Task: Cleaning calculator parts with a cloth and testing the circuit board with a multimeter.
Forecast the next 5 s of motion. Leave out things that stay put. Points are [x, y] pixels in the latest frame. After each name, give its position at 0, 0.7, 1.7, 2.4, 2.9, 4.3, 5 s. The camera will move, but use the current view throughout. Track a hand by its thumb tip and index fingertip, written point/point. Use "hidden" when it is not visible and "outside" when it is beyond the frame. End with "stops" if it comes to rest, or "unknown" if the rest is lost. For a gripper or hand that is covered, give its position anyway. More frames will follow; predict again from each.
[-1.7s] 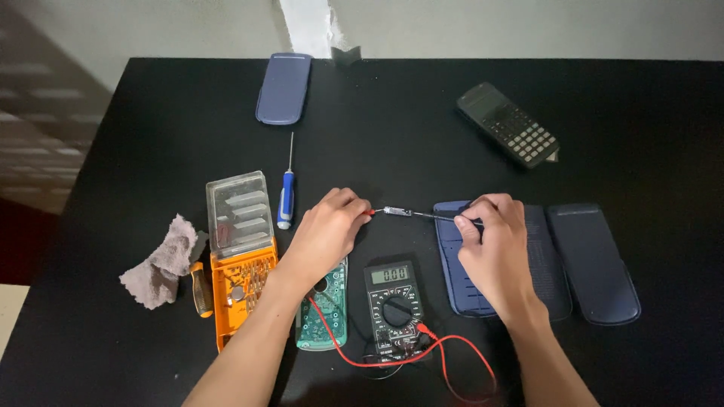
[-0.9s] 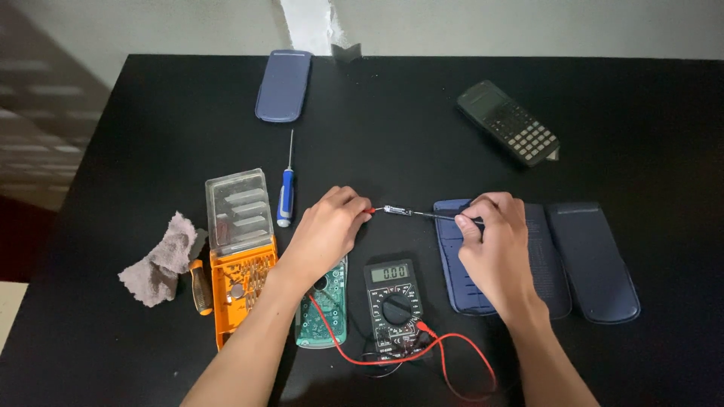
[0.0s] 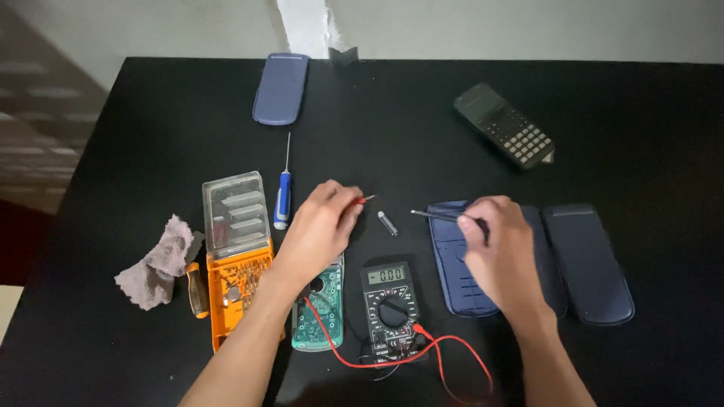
red multimeter probe: [356, 202] [363, 223] [346, 204] [357, 212] [363, 211] [370, 208] [372, 207]
black multimeter probe: [446, 217] [430, 231] [415, 241] [430, 251] [435, 247] [438, 242] [439, 242]
left hand: [359, 208]/[366, 202] [390, 235]/[394, 229] [356, 216]/[363, 200] [356, 215]/[355, 212] [363, 216]/[362, 212] [369, 213]/[368, 209] [369, 212]/[367, 210]
right hand: [464, 218]/[465, 225] [446, 244]/[441, 217] [463, 269]/[442, 255] [471, 271]/[463, 278] [477, 270]/[467, 276] stops

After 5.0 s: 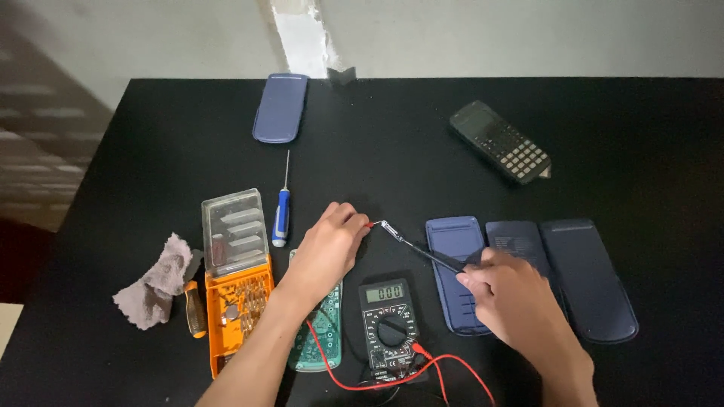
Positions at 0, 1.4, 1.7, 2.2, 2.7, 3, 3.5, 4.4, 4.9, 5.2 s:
red multimeter probe: [369, 225] [352, 232] [354, 230] [357, 231] [356, 232] stops
small cylindrical battery: [391, 231] [379, 235] [379, 235] [380, 235] [378, 238] [380, 236] stops
left hand: [366, 230]/[364, 228] [351, 234]/[349, 234] [355, 235]/[354, 232] [356, 237]/[355, 235] [354, 236]/[352, 235] stops
right hand: [472, 284]/[466, 289] [462, 277]/[470, 293] [463, 278]/[458, 286] [463, 275]/[465, 294] [464, 277]/[465, 294] [463, 277]/[460, 284] [466, 274]/[463, 278] [472, 275]/[461, 275] [474, 270]/[462, 273] [470, 265]/[465, 269]

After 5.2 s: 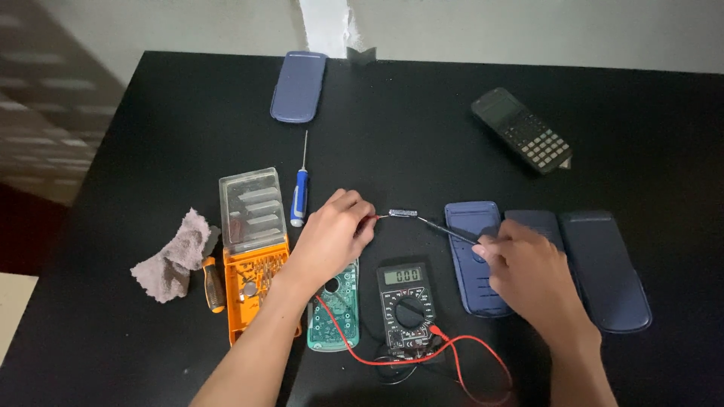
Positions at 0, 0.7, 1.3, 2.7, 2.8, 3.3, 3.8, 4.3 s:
red multimeter probe: [372, 218] [375, 208] [377, 204] [378, 198] [377, 197] [406, 189] [400, 206] [393, 204]
black multimeter probe: [454, 234] [454, 220] [454, 213] [453, 212] [452, 211] [480, 201] [463, 229] [455, 234]
small cylindrical battery: [403, 214] [403, 203] [404, 198] [402, 195] [401, 195] [409, 198] [402, 219] [399, 221]
left hand: [373, 221]/[369, 220] [373, 213]/[375, 212] [377, 207]/[378, 206] [377, 201]/[377, 200] [377, 200]/[376, 199] [405, 208]/[403, 192] [397, 223]/[397, 219] [400, 228]/[396, 211]
right hand: [489, 251]/[484, 256] [486, 243]/[485, 242] [478, 239]/[480, 231] [475, 237]/[477, 224] [474, 237]/[476, 224] [504, 223]/[502, 233] [491, 239]/[496, 258] [494, 244]/[493, 260]

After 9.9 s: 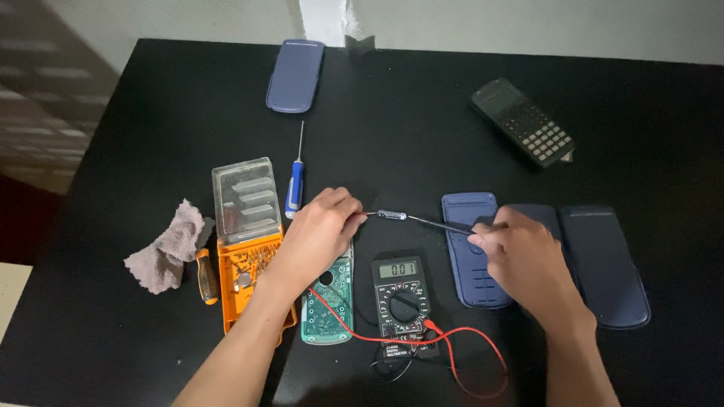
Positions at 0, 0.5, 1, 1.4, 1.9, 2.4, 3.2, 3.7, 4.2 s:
red multimeter probe: [364, 214] [365, 214] [365, 214] [364, 214] [365, 214] [365, 214] [365, 214] [364, 213] [344, 214]
black multimeter probe: [446, 227] [445, 228] [444, 228] [444, 228] [445, 228] [445, 228] [444, 228] [443, 228] [464, 228]
right hand: [478, 249]/[478, 239] [478, 244]/[477, 240] [476, 242]/[478, 236] [476, 244]/[477, 239] [476, 247]/[479, 240] [477, 245]/[477, 242] [480, 245]/[481, 243] [477, 246]/[477, 239] [496, 248]/[491, 238]

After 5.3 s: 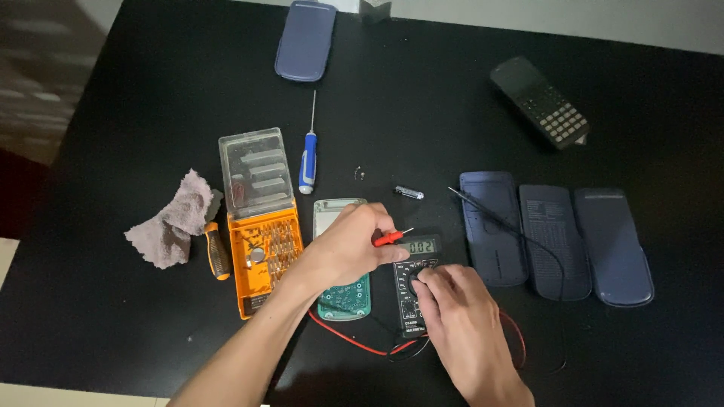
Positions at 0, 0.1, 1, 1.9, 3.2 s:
red multimeter probe: [387, 239] [387, 239] [386, 237] [363, 171] [383, 188]
black multimeter probe: [481, 208] [481, 208] [481, 208] [486, 196] [461, 207]
left hand: [407, 254]/[380, 254] [407, 255]/[379, 253] [409, 252]/[389, 250] [366, 174]/[373, 173] [376, 194]/[381, 184]
right hand: [419, 288]/[421, 276] [418, 287]/[422, 276] [418, 288]/[427, 266] [497, 205]/[493, 201] [474, 213]/[472, 216]

